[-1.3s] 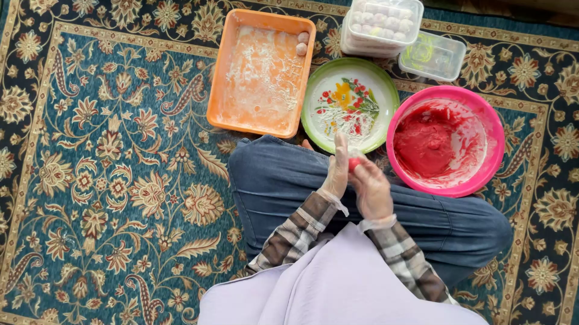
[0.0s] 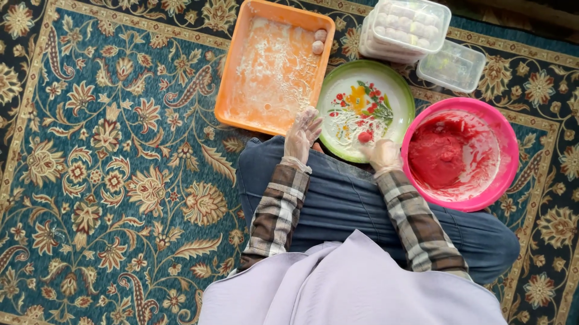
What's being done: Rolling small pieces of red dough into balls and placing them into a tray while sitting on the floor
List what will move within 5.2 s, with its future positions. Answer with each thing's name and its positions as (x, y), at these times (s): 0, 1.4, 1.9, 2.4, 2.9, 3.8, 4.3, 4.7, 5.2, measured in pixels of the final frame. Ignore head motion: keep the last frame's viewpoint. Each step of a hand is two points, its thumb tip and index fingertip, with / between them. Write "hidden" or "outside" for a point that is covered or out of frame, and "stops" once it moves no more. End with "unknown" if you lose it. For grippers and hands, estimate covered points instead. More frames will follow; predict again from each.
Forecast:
left hand: (300, 116)/(311, 111) (315, 118)/(320, 114) (362, 137)/(356, 127) (375, 121)/(374, 120) (360, 144)/(359, 133) (366, 137)/(366, 130) (362, 136)/(359, 133) (356, 131)/(351, 128) (342, 127)/(339, 125)
right hand: (353, 152)/(376, 153) (367, 131)/(369, 120) (447, 148)/(442, 132) (456, 153)/(448, 136) (448, 155)/(443, 140) (439, 152)/(430, 137) (438, 153)/(433, 139) (376, 148)/(375, 142) (353, 142)/(357, 134)

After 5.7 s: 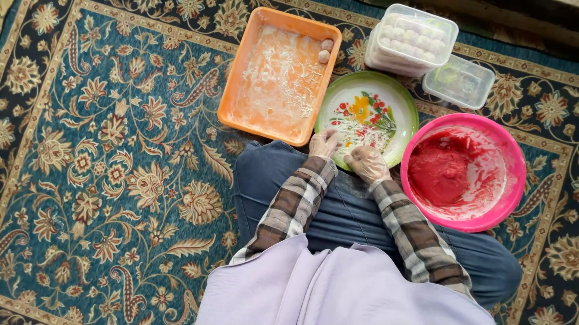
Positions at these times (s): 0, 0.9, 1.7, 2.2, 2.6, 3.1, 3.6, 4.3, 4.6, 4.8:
left hand: (339, 135)/(338, 132) (351, 137)/(351, 133) (316, 61)/(316, 60) (324, 68)/(322, 64) (302, 94)/(301, 91) (325, 107)/(321, 104) (354, 131)/(355, 135) (382, 145)/(379, 152) (426, 161)/(413, 154) (423, 162)/(415, 144)
right hand: (343, 157)/(349, 153) (344, 139)/(345, 133) (356, 143)/(358, 140) (354, 145)/(357, 142) (359, 144)/(362, 141) (376, 140)/(377, 137) (364, 148)/(362, 130) (413, 148)/(416, 147) (469, 159)/(479, 156) (437, 144)/(440, 143)

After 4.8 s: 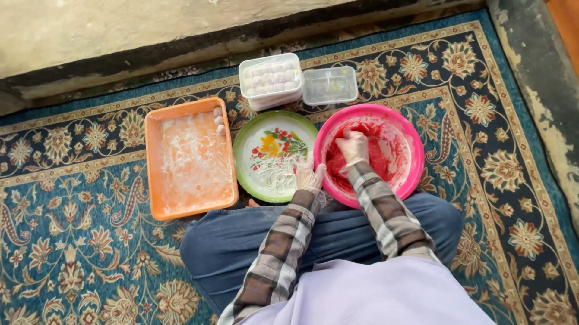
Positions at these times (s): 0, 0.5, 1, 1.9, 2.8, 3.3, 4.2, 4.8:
left hand: (324, 164)/(314, 152) (322, 165)/(307, 147) (323, 168)/(308, 155) (323, 169)/(308, 158) (322, 171)/(310, 162) (321, 176)/(311, 168) (362, 228)/(356, 226) (371, 231)/(377, 227)
right hand: (337, 140)/(339, 138) (372, 135)/(373, 130) (362, 140)/(361, 141) (331, 173)/(328, 159) (342, 147)/(345, 149) (332, 169)/(341, 149) (415, 176)/(387, 147) (393, 172)/(369, 151)

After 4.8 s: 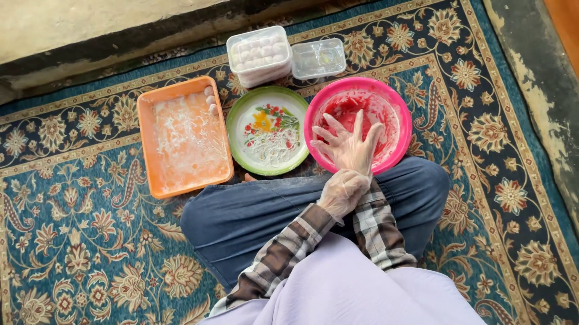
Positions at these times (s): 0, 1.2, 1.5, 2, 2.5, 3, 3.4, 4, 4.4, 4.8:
left hand: (365, 186)/(370, 183) (325, 142)/(319, 144) (320, 144)/(316, 145) (324, 147)/(315, 150) (326, 142)/(317, 145) (319, 144)/(312, 146) stops
right hand: (383, 126)/(360, 108) (332, 114)/(349, 117) (329, 132)/(344, 127) (368, 124)/(370, 119) (366, 118)/(376, 117) (378, 118)/(381, 117) (377, 128)/(380, 128) (381, 120)/(383, 121) (347, 143)/(351, 120) (352, 128)/(353, 127)

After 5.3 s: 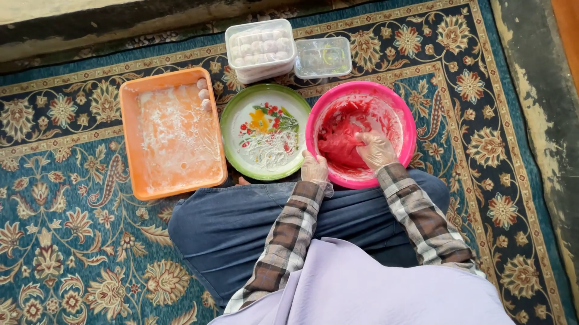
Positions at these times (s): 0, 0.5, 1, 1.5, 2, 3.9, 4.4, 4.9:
stretchy piece of red dough: hidden hidden (359, 148) (360, 151) (362, 149) (301, 163) (278, 178) (274, 185)
left hand: (318, 156)/(311, 155) (319, 156)/(311, 154) (318, 156)/(308, 153) (316, 156)/(308, 156) (316, 156)/(308, 156) (303, 162)/(305, 150) (271, 176)/(277, 162) (278, 184)/(278, 177)
right hand: (355, 143)/(355, 134) (349, 139)/(351, 138) (352, 148)/(353, 144) (354, 151)/(356, 142) (359, 151)/(361, 141) (323, 161)/(309, 160) (273, 199)/(272, 159) (274, 189)/(269, 182)

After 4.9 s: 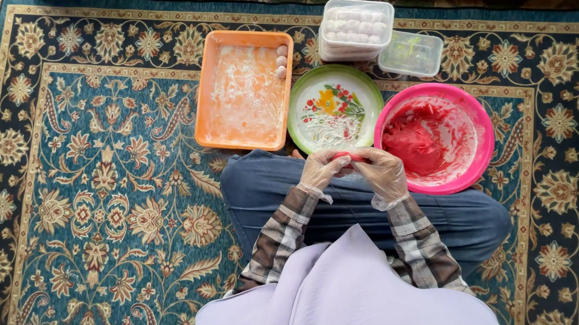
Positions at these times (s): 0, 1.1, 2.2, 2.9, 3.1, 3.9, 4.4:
stretchy piece of red dough: (348, 158) (354, 149) (366, 171) (368, 164) (371, 164) (376, 174) (318, 155)
left hand: (351, 159)/(350, 153) (358, 156)/(357, 143) (366, 169)/(362, 163) (340, 160)/(335, 158) (352, 160)/(347, 155) (363, 175)/(364, 171) (326, 156)/(326, 151)
right hand: (350, 161)/(349, 153) (352, 172)/(364, 143) (368, 183)/(371, 167) (405, 172)/(409, 158) (399, 175)/(401, 162) (406, 175)/(408, 167) (433, 143)/(442, 130)

